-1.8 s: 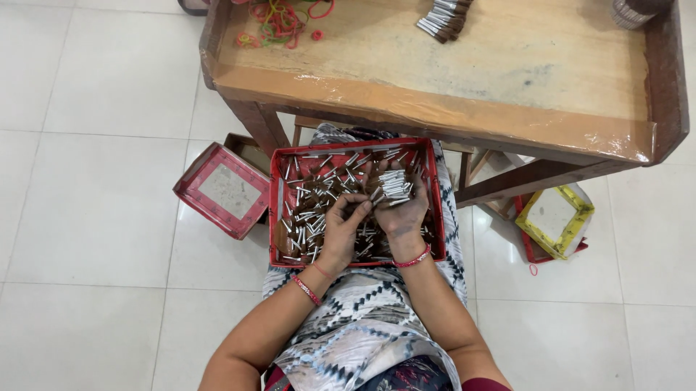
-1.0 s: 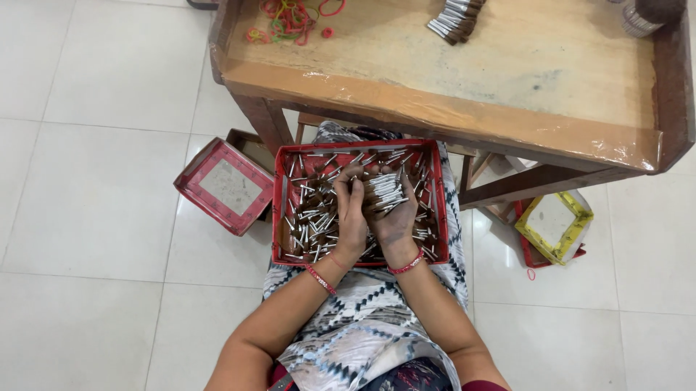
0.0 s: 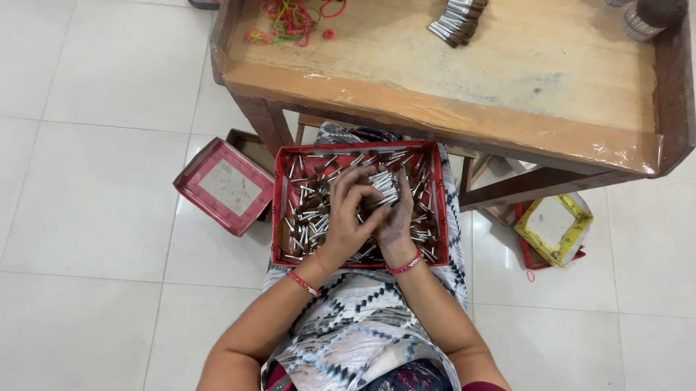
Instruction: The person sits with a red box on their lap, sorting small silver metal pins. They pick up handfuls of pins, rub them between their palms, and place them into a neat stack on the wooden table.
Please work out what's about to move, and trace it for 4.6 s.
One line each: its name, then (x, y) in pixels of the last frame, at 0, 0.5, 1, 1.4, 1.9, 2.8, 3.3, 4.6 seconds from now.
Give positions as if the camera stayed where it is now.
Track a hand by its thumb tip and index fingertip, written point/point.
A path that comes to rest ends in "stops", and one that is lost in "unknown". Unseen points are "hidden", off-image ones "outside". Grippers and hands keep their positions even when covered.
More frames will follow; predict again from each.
handful of silver pins with brown bristles: (383, 188) (378, 189) (372, 191) (374, 189) hidden hidden hidden (396, 184)
left hand: (387, 208)/(378, 195) (369, 185)/(364, 171) (343, 165)/(355, 150) (355, 174)/(359, 156) (394, 186)/(398, 167) (393, 161)/(393, 139) (405, 164)/(409, 143) (376, 216)/(383, 203)
right hand: (403, 173)/(382, 169) (399, 174)/(383, 167) (386, 181)/(368, 167) (390, 174)/(373, 164) (400, 177)/(385, 155) (408, 167)/(392, 158) (414, 165)/(385, 151) (414, 169)/(397, 160)

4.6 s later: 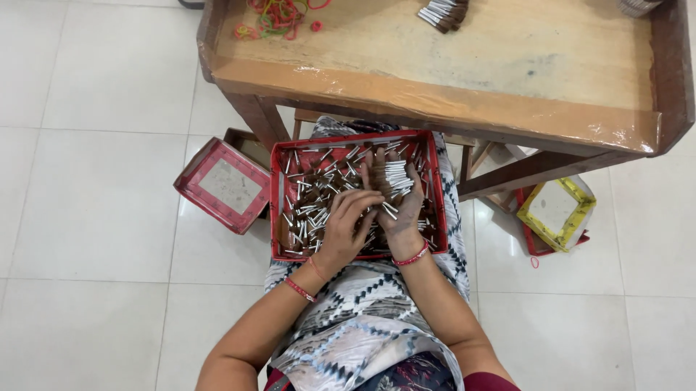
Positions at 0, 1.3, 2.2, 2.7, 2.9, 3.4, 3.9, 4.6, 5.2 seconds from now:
left hand: (373, 212)/(379, 198) (374, 188)/(371, 174) (390, 155)/(392, 132) (390, 148)/(390, 128) (402, 167)/(401, 147) (400, 161)/(402, 144) (390, 153)/(388, 130) (408, 167)/(411, 149) (397, 151)/(401, 131)

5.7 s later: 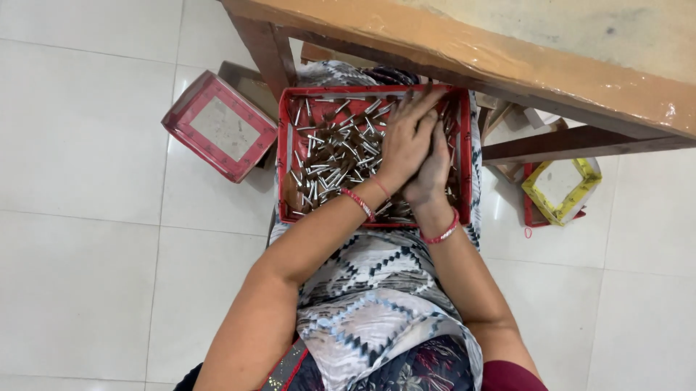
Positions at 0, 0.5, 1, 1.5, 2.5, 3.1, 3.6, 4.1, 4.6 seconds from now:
left hand: (433, 111)/(442, 89) (430, 100)/(433, 81) (429, 109)/(434, 90) (421, 118)/(423, 93) (420, 112)/(423, 90) (444, 143)/(449, 121) (445, 148)/(450, 126) (439, 144)/(443, 120) (434, 138)/(440, 118)
right hand: (441, 124)/(420, 105) (435, 121)/(415, 107) (435, 134)/(417, 120) (431, 134)/(414, 117) (429, 135)/(410, 119) (447, 135)/(426, 111) (452, 134)/(432, 111) (444, 135)/(424, 112) (439, 136)/(419, 113)

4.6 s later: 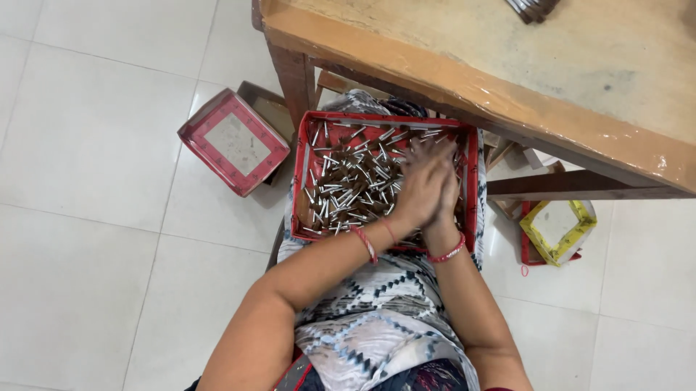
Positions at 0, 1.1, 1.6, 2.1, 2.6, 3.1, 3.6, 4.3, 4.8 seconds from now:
left hand: (447, 162)/(453, 144) (460, 161)/(467, 140) (461, 167)/(468, 146) (465, 165)/(474, 145) (457, 170)/(464, 152) (462, 178)/(467, 156) (455, 174)/(465, 155) (444, 149)/(446, 127) (442, 145)/(447, 121)
right hand: (451, 161)/(432, 138) (467, 157)/(453, 134) (466, 158)/(455, 137) (471, 153)/(457, 131) (461, 160)/(445, 136) (465, 162)/(448, 137) (463, 163)/(445, 138) (447, 164)/(433, 146) (451, 164)/(435, 147)

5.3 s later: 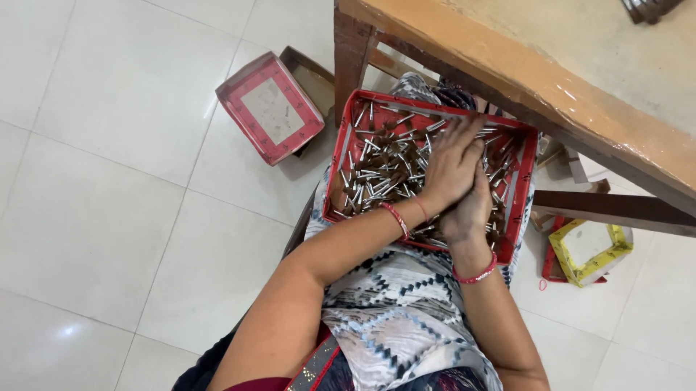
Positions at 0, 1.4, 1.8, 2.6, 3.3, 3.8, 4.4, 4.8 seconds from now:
left hand: (479, 142)/(482, 116) (483, 169)/(490, 145) (476, 159)/(482, 134) (477, 143)/(486, 117) (481, 164)/(492, 145) (474, 177)/(482, 159) (445, 156)/(455, 135) (452, 169)/(461, 147)
right hand: (483, 164)/(466, 145) (491, 166)/(469, 135) (477, 175)/(458, 156) (493, 158)/(464, 140) (511, 154)/(474, 131) (487, 166)/(461, 141) (464, 163)/(437, 153) (476, 153)/(442, 136)

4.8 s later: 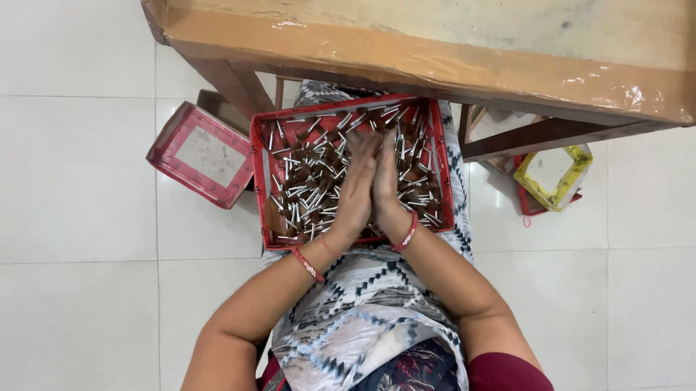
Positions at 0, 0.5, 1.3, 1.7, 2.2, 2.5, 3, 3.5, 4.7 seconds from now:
row of silver pins with brown bristles: outside outside outside outside outside outside outside outside (473, 5)
left hand: (369, 162)/(375, 137) (324, 120)/(338, 108) (313, 214)/(326, 195) (347, 218)/(347, 192) (325, 179)/(323, 160) (346, 183)/(358, 173) (322, 179)/(341, 160) (339, 174)/(346, 160) outside
right hand: (393, 137)/(363, 129) (379, 147)/(338, 145) (407, 241)/(406, 224) (398, 238)/(383, 222) (421, 219)/(421, 205) (408, 218)/(414, 211) (402, 223)/(389, 208) (467, 46)/outside outside

